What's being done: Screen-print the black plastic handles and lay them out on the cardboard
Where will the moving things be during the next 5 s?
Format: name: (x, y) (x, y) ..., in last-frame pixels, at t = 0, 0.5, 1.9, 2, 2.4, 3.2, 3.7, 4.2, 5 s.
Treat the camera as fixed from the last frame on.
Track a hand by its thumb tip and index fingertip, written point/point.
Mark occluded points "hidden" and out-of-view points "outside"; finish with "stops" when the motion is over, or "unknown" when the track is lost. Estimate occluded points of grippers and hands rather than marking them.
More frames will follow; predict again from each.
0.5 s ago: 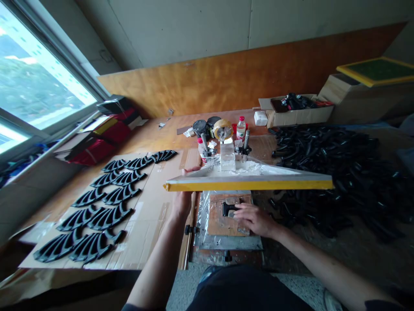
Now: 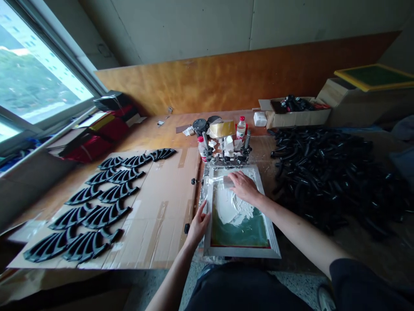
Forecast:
screen-printing frame with yellow edge: (238, 212) (237, 212) (237, 168) (237, 168) (237, 168) (241, 172) (240, 214) (241, 196) (238, 214)
clear squeegee: (230, 181) (235, 219) (226, 153) stops
black plastic handle: hidden hidden hidden hidden (278, 204) (230, 207) hidden hidden hidden
right hand: (231, 188)/(228, 179) (234, 217)/(235, 219) (229, 218)/(230, 215) (231, 217)/(232, 215) (277, 211)/(277, 203) (233, 211)/(225, 208) (275, 183)/(269, 181) (241, 200)/(243, 192) (243, 178)/(242, 164)

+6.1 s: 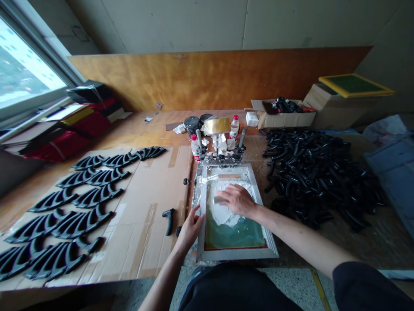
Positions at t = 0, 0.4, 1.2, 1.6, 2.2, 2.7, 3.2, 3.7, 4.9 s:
screen-printing frame with yellow edge: (234, 213) (243, 189) (238, 171) (238, 171) (235, 213) (230, 209) (231, 210) (239, 204) (242, 168)
clear squeegee: (222, 199) (226, 158) (226, 158) (226, 158) (226, 158) (218, 209) (222, 223) (222, 169) (222, 169)
black plastic handle: hidden hidden (277, 206) (233, 211) hidden hidden hidden hidden hidden
left hand: (204, 214)/(200, 205) (188, 185)/(196, 185) (165, 219)/(165, 227) (178, 183)/(181, 187) (197, 212)/(200, 205) (204, 218)/(200, 207) (204, 218)/(200, 207) (187, 194)/(198, 193) unknown
right hand: (221, 205)/(219, 198) (261, 170)/(260, 172) (279, 201)/(272, 202) (236, 207)/(231, 202) (261, 186)/(255, 182) (227, 206)/(226, 209) (230, 220)/(226, 222) (259, 155)/(257, 154) (241, 202)/(234, 200)

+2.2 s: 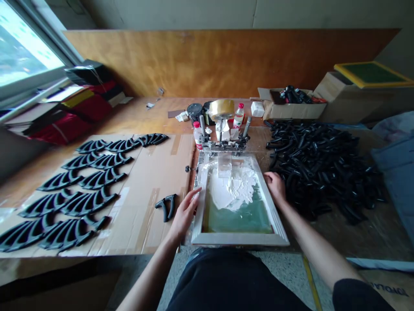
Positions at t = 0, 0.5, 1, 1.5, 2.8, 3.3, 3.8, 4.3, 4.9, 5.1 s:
screen-printing frame with yellow edge: (235, 200) (231, 196) (232, 198) (241, 191) (244, 158) (242, 187) (232, 198) (232, 198) (241, 192) (256, 150)
clear squeegee: (224, 167) (222, 193) (224, 207) (225, 155) (225, 155) (225, 155) (224, 177) (221, 198) (226, 139) (226, 139)
black plastic handle: hidden hidden hidden hidden (236, 190) hidden hidden hidden hidden (228, 195)
left hand: (199, 196)/(201, 190) (205, 203)/(201, 193) (205, 203)/(202, 194) (190, 178)/(200, 179) unknown
right hand: (263, 176)/(257, 172) (228, 193)/(227, 196) (230, 206)/(227, 208) (264, 144)/(262, 144) (242, 190)/(235, 188) unknown

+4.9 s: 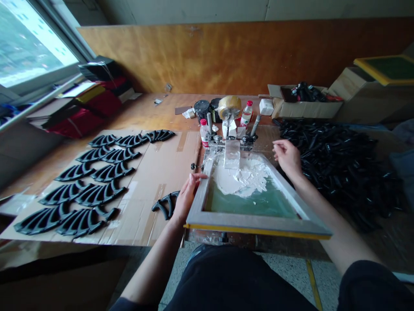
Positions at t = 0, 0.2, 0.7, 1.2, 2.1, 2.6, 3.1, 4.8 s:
screen-printing frame with yellow edge: (247, 194) (265, 151) (252, 160) (252, 160) (241, 200) (238, 197) (238, 199) (237, 159)
clear squeegee: (232, 155) (232, 155) (232, 155) (232, 155) (232, 155) (228, 192) (230, 208) (231, 140)
black plastic handle: (161, 208) (161, 208) (161, 208) (161, 208) (161, 208) (161, 208) (161, 208) (156, 202)
black plastic handle: hidden (234, 195) (196, 205) (158, 213) (157, 215) (157, 215) (157, 215) (147, 208)
black plastic handle: hidden hidden hidden (260, 187) hidden hidden hidden (131, 214)
left hand: (194, 175)/(206, 177) (196, 154)/(204, 149) (198, 201)/(201, 204) (170, 206)/(163, 220) (204, 193)/(207, 186) (210, 199)/(208, 191) (210, 199)/(207, 192) (154, 213)/(156, 219)
right hand: (272, 147)/(269, 144) (249, 182)/(253, 181) (246, 201)/(243, 199) (255, 189)/(256, 186) (264, 179)/(262, 177) (235, 192)/(232, 196) (236, 206)/(231, 208) (168, 213)/(174, 205)

